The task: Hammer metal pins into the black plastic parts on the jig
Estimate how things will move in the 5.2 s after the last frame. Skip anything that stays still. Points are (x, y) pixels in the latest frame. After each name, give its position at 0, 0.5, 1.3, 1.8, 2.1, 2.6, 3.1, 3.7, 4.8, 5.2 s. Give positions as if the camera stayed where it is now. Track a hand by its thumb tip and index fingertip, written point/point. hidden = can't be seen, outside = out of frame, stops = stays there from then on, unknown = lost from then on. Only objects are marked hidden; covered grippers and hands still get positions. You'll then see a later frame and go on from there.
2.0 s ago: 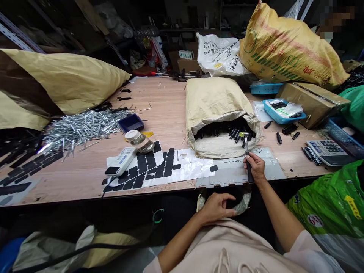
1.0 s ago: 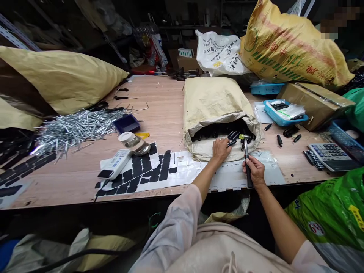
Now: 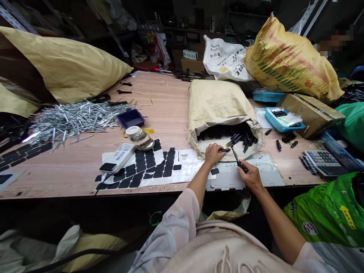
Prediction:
small hammer with black grip: (237, 159) (245, 160) (243, 159) (244, 158) (244, 160) (243, 160) (237, 162) (249, 163) stops
black plastic part: hidden hidden hidden (214, 144) (231, 152) (230, 152) (226, 151) (232, 203) hidden hidden
left hand: (225, 153)/(223, 150) (225, 154)/(224, 152) (208, 137)/(206, 139) (215, 146)/(213, 144) (229, 155)/(229, 152) (229, 154)/(229, 151) (229, 154)/(228, 152) (232, 207)/(232, 204) (227, 151)/(226, 151) (226, 153)/(226, 149)
right hand: (238, 167)/(236, 161) (244, 162)/(243, 159) (242, 162)/(241, 160) (243, 162)/(241, 159) (243, 163)/(241, 158) (243, 166)/(242, 159) (239, 170)/(238, 163) (248, 164)/(247, 161) stops

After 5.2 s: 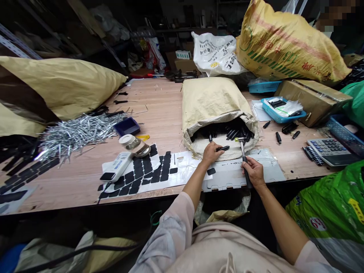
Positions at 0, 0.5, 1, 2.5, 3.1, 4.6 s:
small hammer with black grip: (245, 160) (239, 157) (233, 158) (243, 159) (243, 159) (236, 159)
left hand: (223, 152)/(223, 148) (223, 151)/(223, 147) (224, 151)/(223, 147) (213, 138)/(208, 135) (227, 153)/(227, 148) (226, 150)/(225, 149)
right hand: (242, 162)/(242, 158) (238, 165)/(238, 158) (235, 167)/(234, 160) (242, 160)/(241, 155) (241, 160)/(240, 156) (237, 166)/(236, 160)

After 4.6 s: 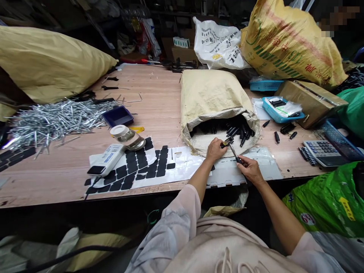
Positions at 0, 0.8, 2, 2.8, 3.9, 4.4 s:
small hammer with black grip: (236, 156) (244, 157) (241, 156) (238, 156) (243, 158) (243, 157)
left hand: (226, 147)/(224, 146) (221, 206)/(221, 197) (226, 150)/(224, 147) (224, 149)/(224, 146) (223, 210)/(223, 201) (207, 125)/(203, 123)

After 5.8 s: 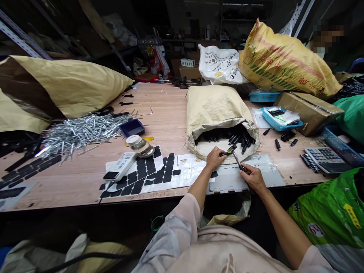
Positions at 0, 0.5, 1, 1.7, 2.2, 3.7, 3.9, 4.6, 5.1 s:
small hammer with black grip: (239, 164) (242, 162) (245, 163) (247, 161) (247, 162) (242, 163) (245, 161) stops
black plastic part: (224, 154) (227, 153) (229, 204) hidden hidden hidden hidden hidden hidden
black plastic part: hidden hidden hidden (232, 140) (232, 140) (227, 155) (226, 154) hidden hidden
left hand: (226, 156)/(226, 153) (226, 156)/(226, 153) (227, 207)/(228, 204) (232, 142)/(232, 142) (232, 142)/(231, 141) (226, 157)/(227, 154) (227, 156)/(227, 154) (227, 197)/(228, 195) (198, 140)/(198, 137)
right hand: (240, 171)/(239, 165) (242, 168)/(241, 162) (244, 166)/(243, 161) (246, 164)/(245, 160) (246, 163)/(245, 160) (242, 170)/(241, 163) (245, 166)/(244, 162) stops

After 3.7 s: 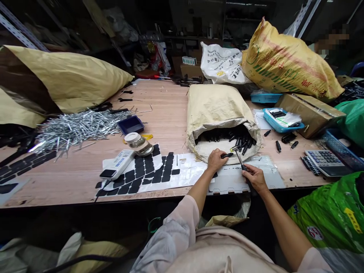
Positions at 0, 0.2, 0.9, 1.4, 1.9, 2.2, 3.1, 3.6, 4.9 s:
small hammer with black grip: (242, 164) (245, 162) (246, 165) (246, 164) (246, 164) (244, 164) (233, 163) (243, 163) (246, 164)
black plastic part: hidden hidden hidden hidden (217, 150) (226, 153) (222, 153) (226, 160) hidden
left hand: (226, 158)/(227, 155) (227, 156)/(227, 154) (227, 198)/(227, 196) (198, 139)/(198, 136) (216, 153)/(215, 149) (226, 156)/(224, 153) (226, 156)/(224, 153) (226, 164)/(224, 160) (231, 142)/(230, 137)
right hand: (242, 171)/(241, 164) (245, 167)/(244, 163) (245, 168)/(244, 163) (246, 167)/(244, 163) (245, 168)/(244, 163) (243, 170)/(242, 163) (235, 172)/(235, 165) (242, 166)/(241, 161) (244, 163)/(244, 159)

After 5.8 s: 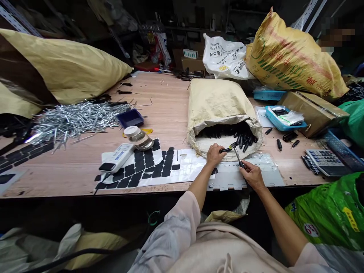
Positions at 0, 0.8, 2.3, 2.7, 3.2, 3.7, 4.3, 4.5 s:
small hammer with black grip: (239, 161) (244, 161) (251, 160) (246, 159) (238, 161) (241, 162) (247, 162) (247, 162)
black plastic part: hidden hidden (233, 148) (228, 150) (224, 150) (227, 150) (217, 203) hidden
left hand: (226, 153)/(225, 150) (225, 151)/(224, 149) (231, 151)/(230, 149) (226, 153)/(226, 150) (226, 152)/(226, 149) (226, 153)/(225, 150) (215, 207)/(216, 205) (216, 211)/(218, 205)
right hand: (240, 168)/(239, 161) (242, 163)/(242, 159) (250, 161)/(249, 157) (244, 164)/(244, 157) (238, 168)/(237, 161) (240, 167)/(240, 160) (246, 163)/(245, 160) (246, 163)/(245, 160)

